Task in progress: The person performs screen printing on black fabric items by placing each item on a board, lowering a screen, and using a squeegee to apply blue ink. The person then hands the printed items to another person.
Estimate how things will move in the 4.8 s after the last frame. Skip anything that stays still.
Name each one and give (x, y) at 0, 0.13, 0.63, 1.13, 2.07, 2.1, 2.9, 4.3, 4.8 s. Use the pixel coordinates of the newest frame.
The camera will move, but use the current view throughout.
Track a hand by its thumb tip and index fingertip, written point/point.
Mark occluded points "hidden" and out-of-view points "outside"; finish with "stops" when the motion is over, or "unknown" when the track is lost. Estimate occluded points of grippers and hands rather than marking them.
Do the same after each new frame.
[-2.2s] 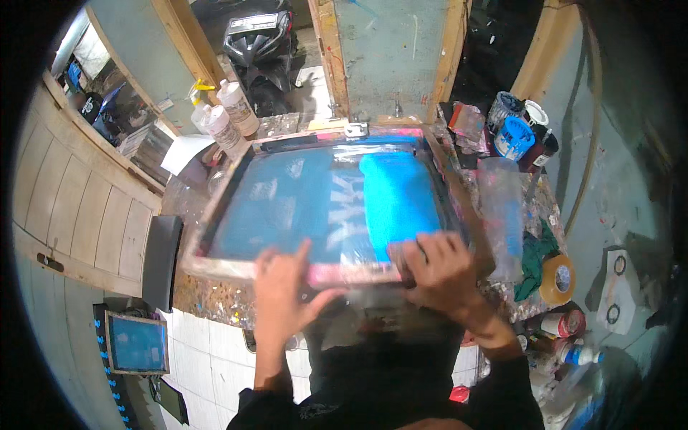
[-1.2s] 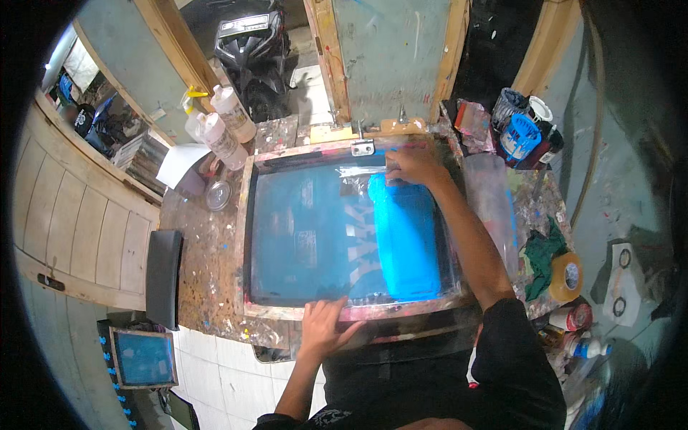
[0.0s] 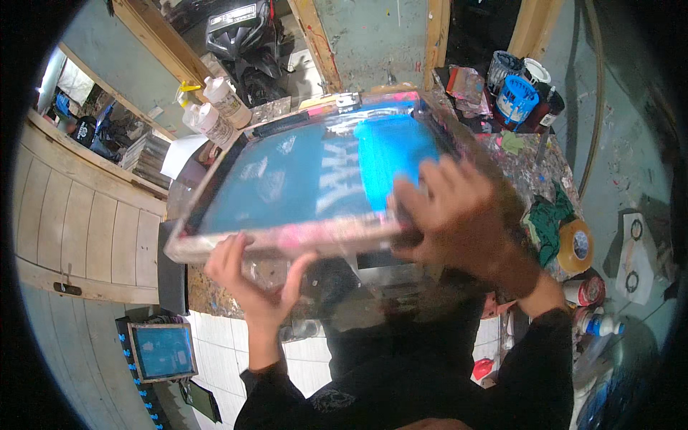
wooden screen printing frame with blue mesh: (317, 172) (294, 148) (301, 67) (266, 69) (297, 46) (297, 47) (297, 47) (299, 43) (287, 64)
small wooden squeegee: (402, 210) (388, 111) hidden hidden hidden hidden hidden hidden hidden
clear plastic sheet with blue logo: (414, 198) (414, 198) (414, 198) (414, 198) (414, 198) (414, 198) (414, 198) (414, 198) (464, 183)
black fabric piece with logo: hidden (396, 218) (396, 198) (219, 256) stops
black fabric piece with logo: hidden hidden hidden (359, 210) (392, 197) (391, 198) (393, 197) (394, 201) (390, 196)
left hand: (318, 259)/(271, 235) (351, 226)/(330, 204) (345, 179)/(339, 171) (195, 272)/(183, 281) (361, 254)/(353, 215) (361, 254)/(353, 215) (362, 253)/(355, 214) (362, 250)/(356, 216) (443, 250)/(445, 218)
right hand: (400, 238)/(401, 181) (397, 164)/(397, 90) (355, 37)/outside (361, 16)/outside outside outside outside outside (364, 40)/outside

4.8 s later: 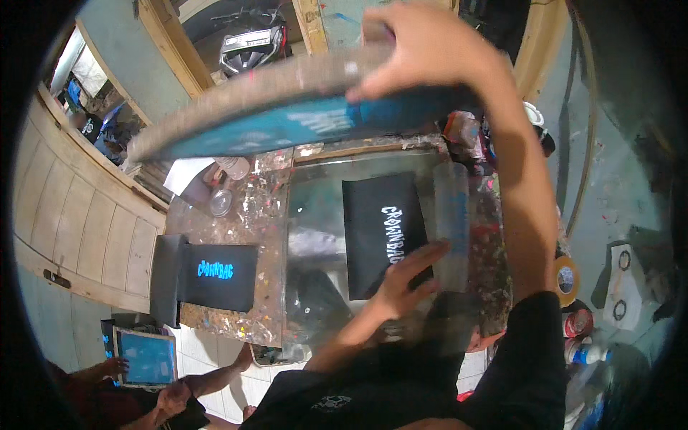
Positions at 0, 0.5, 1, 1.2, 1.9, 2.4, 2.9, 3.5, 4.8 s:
wooden screen printing frame with blue mesh: (306, 113) (340, 236) (342, 236) (341, 237) (344, 235) (324, 211) (322, 125) (293, 117) (315, 99)
small wooden squeegee: hidden (396, 289) (390, 214) (384, 191) (397, 298) (395, 249) hidden hidden hidden
clear plastic sheet with blue logo: (451, 226) (408, 236) stops
black fabric piece with logo: (385, 234) hidden hidden hidden hidden hidden (393, 238) (244, 275) hidden
black fabric piece with logo: hidden hidden hidden hidden hidden hidden hidden (358, 243) (386, 235)
left hand: (430, 285)/(433, 257) (351, 323)/(326, 289) (352, 323)/(329, 294) (349, 323)/(329, 292) (352, 323)/(337, 294) (321, 282)/(306, 257) (364, 210)/(356, 193) (209, 286)/(190, 290) (358, 295)/(350, 249)
right hand: (373, 101)/(390, 45) (388, 297)/(401, 280) (385, 222)/(386, 214) (378, 197)/(380, 184) (395, 306)/(393, 294) (393, 265)/(395, 225) (376, 117)/(394, 57) (358, 85)/(383, 35) (352, 53)/(382, 20)

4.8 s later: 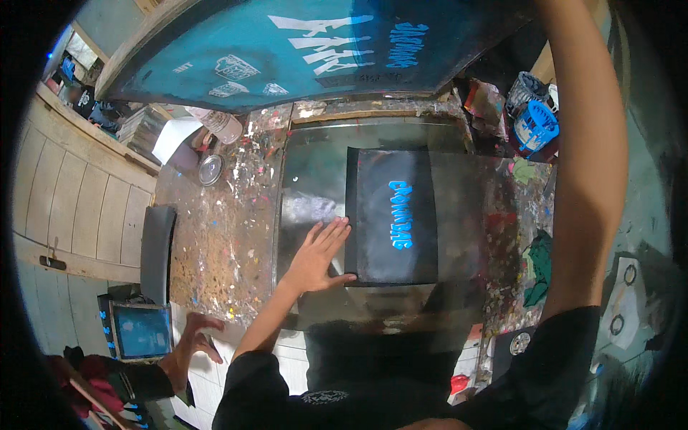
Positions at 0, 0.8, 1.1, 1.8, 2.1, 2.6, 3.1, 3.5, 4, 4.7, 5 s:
wooden screen printing frame with blue mesh: (306, 45) (308, 44) (311, 44) (310, 38) (309, 44) (334, 216) (336, 211) (339, 210) (340, 210) (339, 213) (344, 208)
small wooden squeegee: hidden hidden hidden hidden hidden (397, 287) (403, 211) (414, 148) (422, 156) (394, 261) (405, 157)
clear plastic sheet with blue logo: (415, 215) (415, 215) (415, 215) (415, 215) (450, 212) (496, 210) stops
left hand: (355, 278)/(348, 226) (355, 279)/(350, 228) (357, 279)/(349, 228) (358, 249)/(354, 224) (443, 246)/(439, 215) (343, 310)/(316, 281) (349, 309)/(326, 287) (351, 309)/(329, 275) (349, 310)/(335, 281) stops
right hand: outside outside outside outside (375, 17)/outside (387, 295)/(404, 276) (400, 217)/(406, 207) (403, 156)/(410, 138) (405, 144)/(414, 125) (396, 262)/(387, 262) (396, 172)/(400, 162)

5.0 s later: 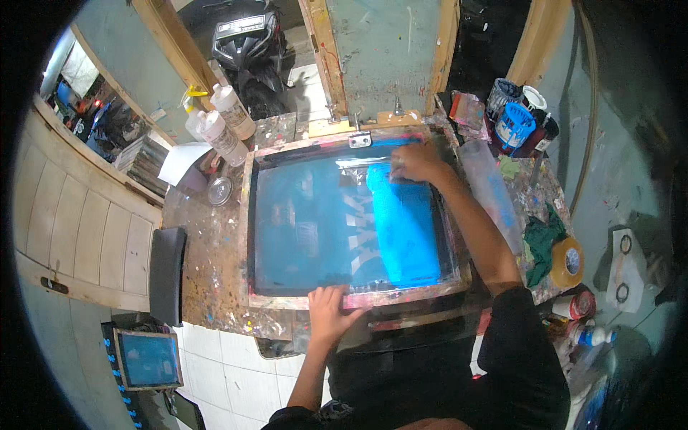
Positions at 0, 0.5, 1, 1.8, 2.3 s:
wooden screen printing frame with blue mesh: (349, 218) (343, 224) (347, 222) (343, 224) (316, 157)
small wooden squeegee: (400, 169) (420, 252) (394, 178) (410, 282) (423, 133)
left hand: (365, 310)/(347, 289) (364, 312)/(346, 293) (362, 311)/(346, 290) (361, 310)/(345, 291) (367, 229)/(350, 206)
right hand: (393, 183)/(396, 174) (410, 239)/(425, 235) (386, 184)/(390, 177) (400, 309)/(402, 278) (413, 175)/(422, 115)

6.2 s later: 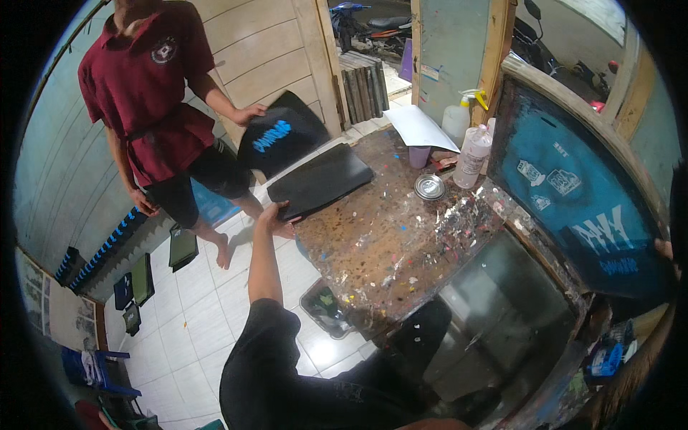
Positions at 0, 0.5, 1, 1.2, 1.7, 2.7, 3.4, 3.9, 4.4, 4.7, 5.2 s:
wooden screen printing frame with blue mesh: hidden (573, 193) (568, 188) (576, 190) (575, 187) (577, 205) (585, 216) (599, 227) (597, 225) (601, 228) (602, 226)
clear plastic sheet with blue logo: (559, 418) (559, 418) (559, 418) (559, 418) (559, 418) (559, 418) (549, 386) (512, 351) stops
black fabric piece with logo: hidden hidden hidden hidden (348, 230) (462, 317) (514, 351) (512, 348) (524, 348) stops
stack of black fabric pieces: (320, 181) (321, 210) (339, 230) (343, 231) (348, 237) stops
left hand: (288, 200)/(294, 203) (291, 239)/(289, 232) (304, 253)/(305, 251) (311, 263)/(286, 264) (360, 262)/(350, 237) (428, 287)/(420, 290) outside (435, 348)/(462, 323) (447, 353)/(475, 326) (446, 353)/(474, 326) unknown

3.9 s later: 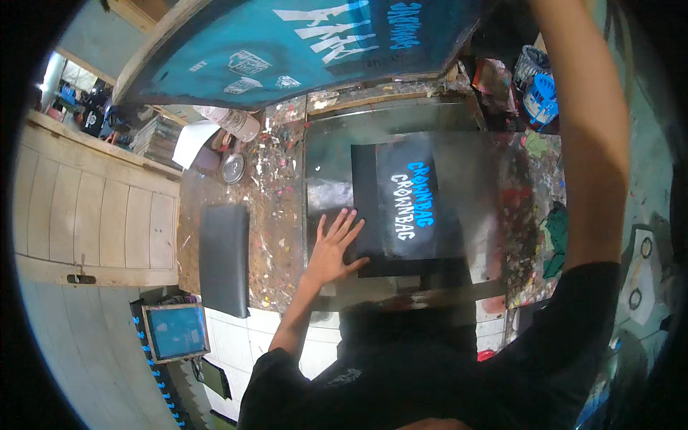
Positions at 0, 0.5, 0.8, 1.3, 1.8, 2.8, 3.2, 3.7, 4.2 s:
wooden screen printing frame with blue mesh: (306, 41) (306, 41) (312, 37) (311, 34) (308, 39) (339, 182) (359, 201) stops
small wooden squeegee: hidden hidden hidden hidden hidden (424, 232) (424, 253) (413, 146) (414, 172)
black fabric piece with logo: (398, 210) (415, 195) (417, 195) (415, 194) (414, 193) hidden hidden hidden hidden
left hand: (369, 259)/(364, 220) (385, 249)/(380, 209) (385, 250)/(379, 210) unknown
right hand: outside outside outside outside outside (420, 239)/(435, 211) (419, 258)/(423, 248) (403, 154)/(408, 143) (407, 178)/(411, 168)

